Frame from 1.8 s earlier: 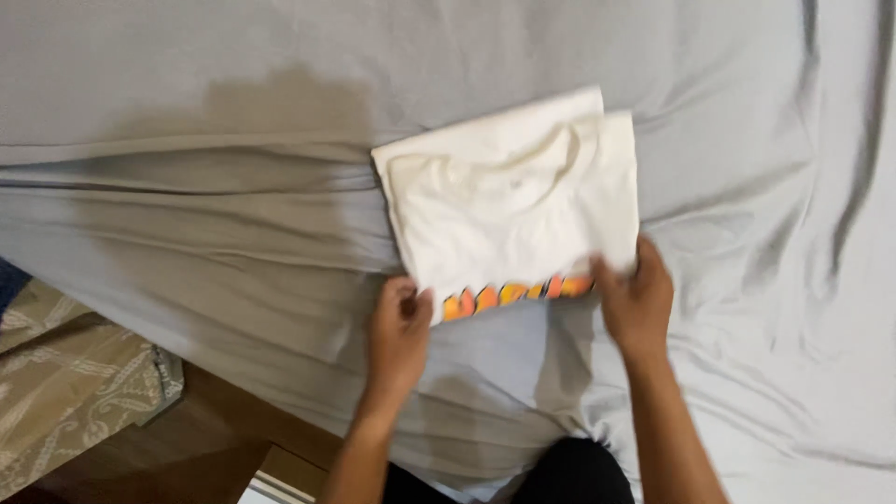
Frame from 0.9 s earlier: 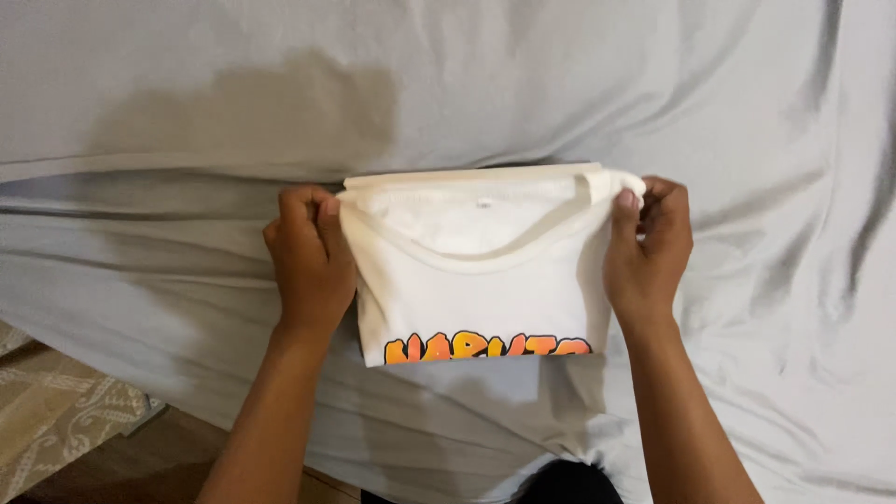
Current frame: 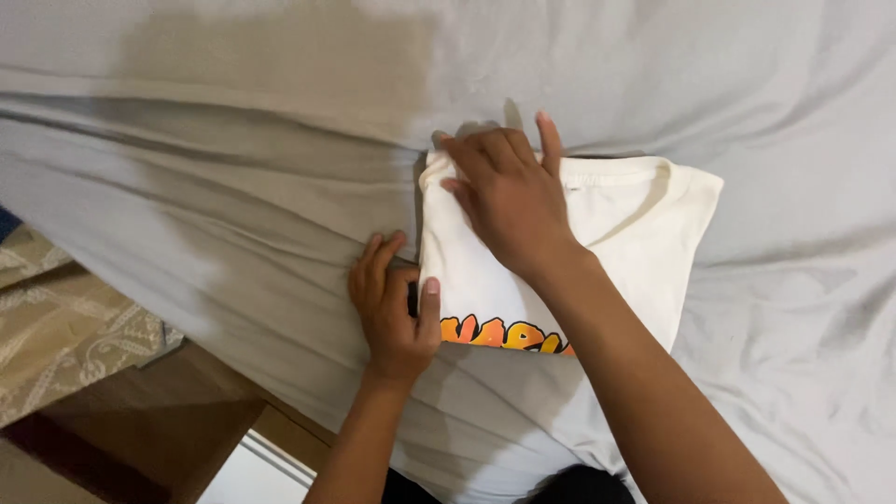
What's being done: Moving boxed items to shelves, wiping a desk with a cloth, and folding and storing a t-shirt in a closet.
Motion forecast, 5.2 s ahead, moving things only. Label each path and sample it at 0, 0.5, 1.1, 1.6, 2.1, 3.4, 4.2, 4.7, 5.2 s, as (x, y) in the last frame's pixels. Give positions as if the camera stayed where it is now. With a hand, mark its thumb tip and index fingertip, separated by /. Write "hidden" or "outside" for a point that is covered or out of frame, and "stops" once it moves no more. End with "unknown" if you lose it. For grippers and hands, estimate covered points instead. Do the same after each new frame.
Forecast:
white Naruto t-shirt: (574, 245) (524, 247) (529, 241) (521, 233) (526, 232) (529, 206) hidden hidden hidden
left hand: (434, 283)/(421, 280) (426, 287)/(401, 263) (469, 254)/(464, 193) (442, 249)/(444, 199) (448, 249)/(449, 199) (460, 247)/(433, 191) outside unknown
right hand: (448, 183)/(442, 135) (529, 234)/(550, 182) (566, 251)/(610, 199) (584, 232)/(622, 181) (591, 234)/(632, 182) (588, 229)/(621, 186) outside unknown

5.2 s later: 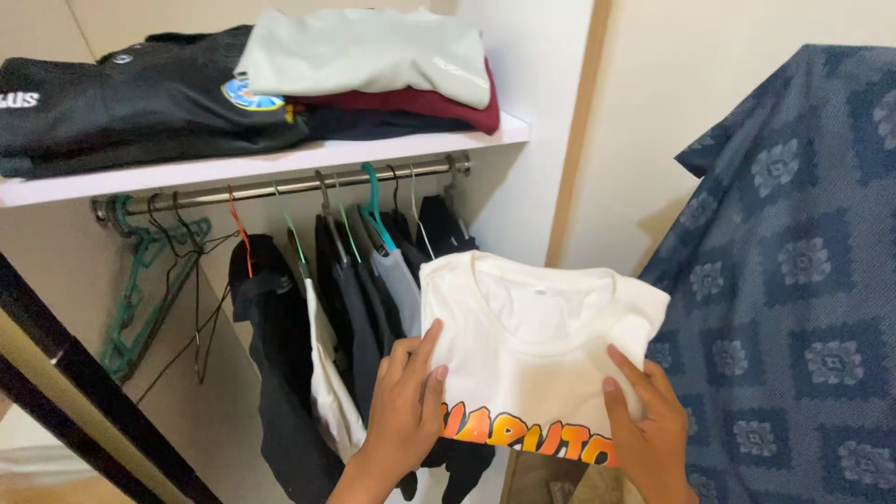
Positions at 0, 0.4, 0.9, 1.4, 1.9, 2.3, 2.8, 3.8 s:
white Naruto t-shirt: (535, 361) (329, 272) (94, 126) outside outside outside outside outside
stack of folded pale green, maroon and navy clothes: (378, 73) (378, 73) (378, 73) (378, 73) (378, 73) (378, 73) (378, 73) (291, 47)
left hand: (438, 370)/(434, 327) (233, 296)/(222, 249) outside outside outside outside (84, 84)/(55, 17) (210, 87)/outside
right hand: (608, 383)/(612, 350) (437, 283)/(440, 246) (227, 120)/(221, 80) (50, 3)/outside (64, 118)/(17, 50) (63, 86)/(10, 31) (150, 73)/(111, 8) (261, 84)/outside

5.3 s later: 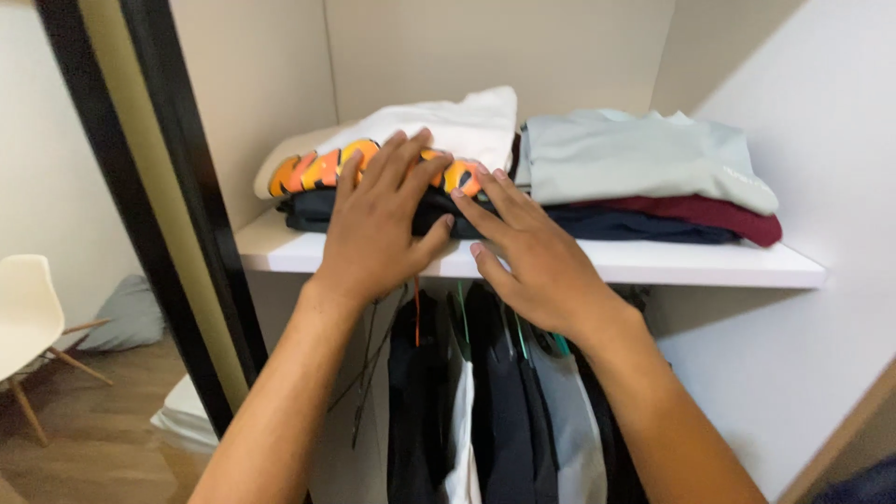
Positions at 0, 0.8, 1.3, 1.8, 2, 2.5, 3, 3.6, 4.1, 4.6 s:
white Naruto t-shirt: (406, 140) (385, 126) (385, 126) (385, 126) (385, 126) (385, 126) hidden hidden hidden hidden
stack of folded pale green, maroon and navy clothes: (644, 175) (651, 143) (601, 159) (601, 159) (601, 159) (601, 159) (601, 159) hidden hidden hidden
left hand: (444, 223)/(443, 156) (614, 216)/(656, 138) (630, 222)/(655, 159) (662, 306)/(680, 235) (653, 304)/(669, 231) (608, 341)/(624, 258) outside unknown
right hand: (483, 249)/(461, 193) (701, 211)/(723, 139) (672, 261)/(702, 199) (666, 304)/(689, 232) (659, 304)/(682, 229) (638, 336)/(674, 255) outside unknown

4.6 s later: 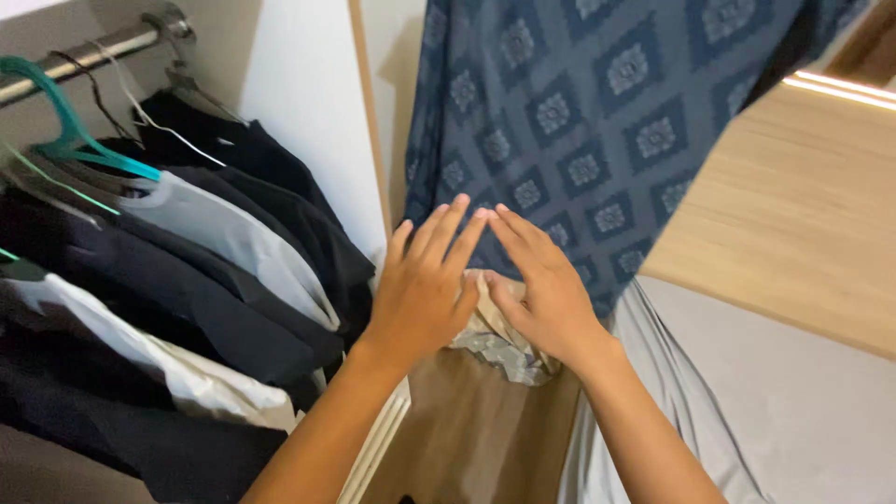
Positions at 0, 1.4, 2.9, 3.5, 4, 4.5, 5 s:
black shirt on orange hanger: (112, 427) outside outside outside outside outside outside
white shirt on green hanger: (175, 364) (9, 392) outside outside outside outside outside
dark gray shirt on gray hanger: (182, 308) (182, 308) outside (28, 333) (13, 350) outside outside
dark shirt on light green hanger: (224, 287) (224, 287) (224, 287) (224, 287) (224, 287) (224, 287) (205, 306)
left hand: (472, 280)/(478, 212) outside outside (23, 386)/outside (28, 386)/outside (20, 378)/outside (114, 325)/(25, 312)
right hand: (491, 283)/(490, 216) (69, 378)/(3, 340) outside (116, 315)/(77, 270) (114, 334)/(78, 290) (95, 338)/(58, 293) (183, 287)/(170, 248)

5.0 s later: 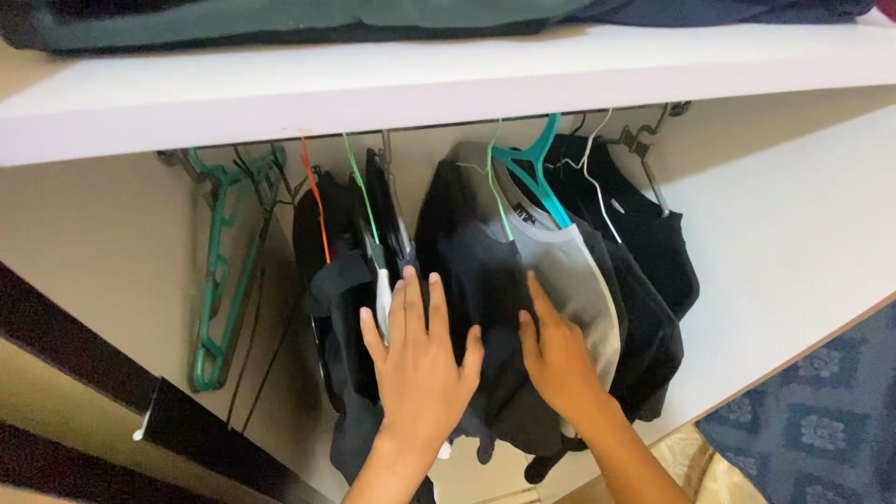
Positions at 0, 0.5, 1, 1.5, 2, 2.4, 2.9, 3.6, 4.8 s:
dark gray shirt on gray hanger: (406, 259) (435, 263) (423, 276) stops
dark shirt on light green hanger: (490, 308) (475, 298) (468, 281) (479, 285) (469, 260) (455, 277) (470, 273) (467, 266) (456, 268)
light gray shirt on teal hanger: (574, 287) (574, 287) (574, 287) (528, 284) (504, 290) (525, 327) (532, 325) (535, 321) (527, 346)
black shirt on black wire hanger: (616, 287) (616, 287) (616, 287) (616, 287) (616, 287) (616, 287) (547, 270) (530, 283) (530, 283)
black shirt on white wire hanger: (647, 308) (647, 308) (647, 308) (647, 308) (647, 308) (647, 308) (647, 308) (607, 286) (569, 321)
black printed shirt on gray hanger: (658, 245) (658, 245) (658, 245) (658, 245) (658, 245) (658, 245) (658, 245) (658, 245) (610, 275)
left hand: (471, 330)/(432, 279) (469, 332)/(439, 281) (466, 328)/(468, 278) (478, 325)/(473, 283) (485, 329)/(475, 277) (488, 334)/(487, 279) (506, 338)/(509, 284) (516, 333)/(501, 278) (520, 321)/(500, 264)
right hand: (521, 318)/(533, 273) (493, 325)/(490, 282) (478, 326)/(475, 285) (543, 291)/(555, 246) (502, 312)/(505, 270) (563, 290)/(575, 250) (553, 306)/(558, 264) (614, 283)/(629, 243) (632, 271)/(639, 237)

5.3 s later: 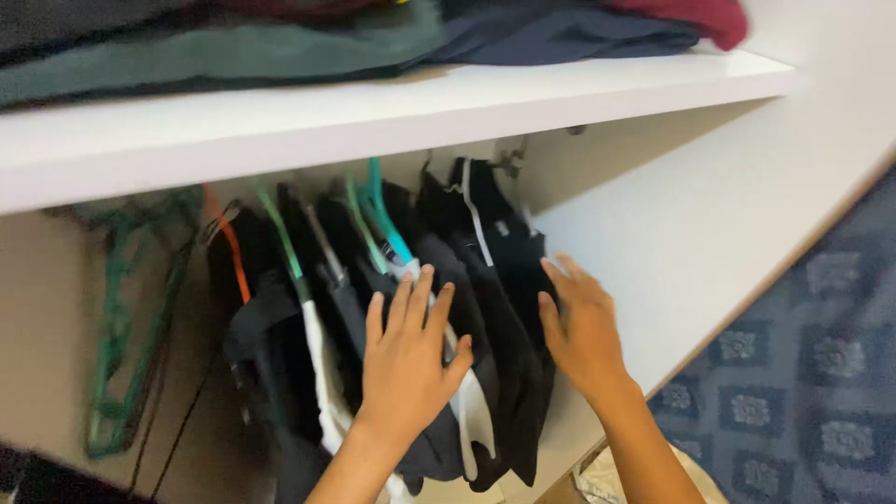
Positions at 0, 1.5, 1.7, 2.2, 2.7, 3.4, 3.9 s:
dark shirt on light green hanger: (385, 294) (476, 257) stops
light gray shirt on teal hanger: (459, 364) (519, 284) stops
left hand: (465, 343)/(445, 286) (420, 439)/(384, 384) (442, 452)/(396, 410) (451, 496)/(401, 485) outside outside outside
right hand: (546, 297)/(547, 258) (418, 425)/(398, 396) (427, 440)/(405, 413) (445, 485)/(412, 472) outside outside outside

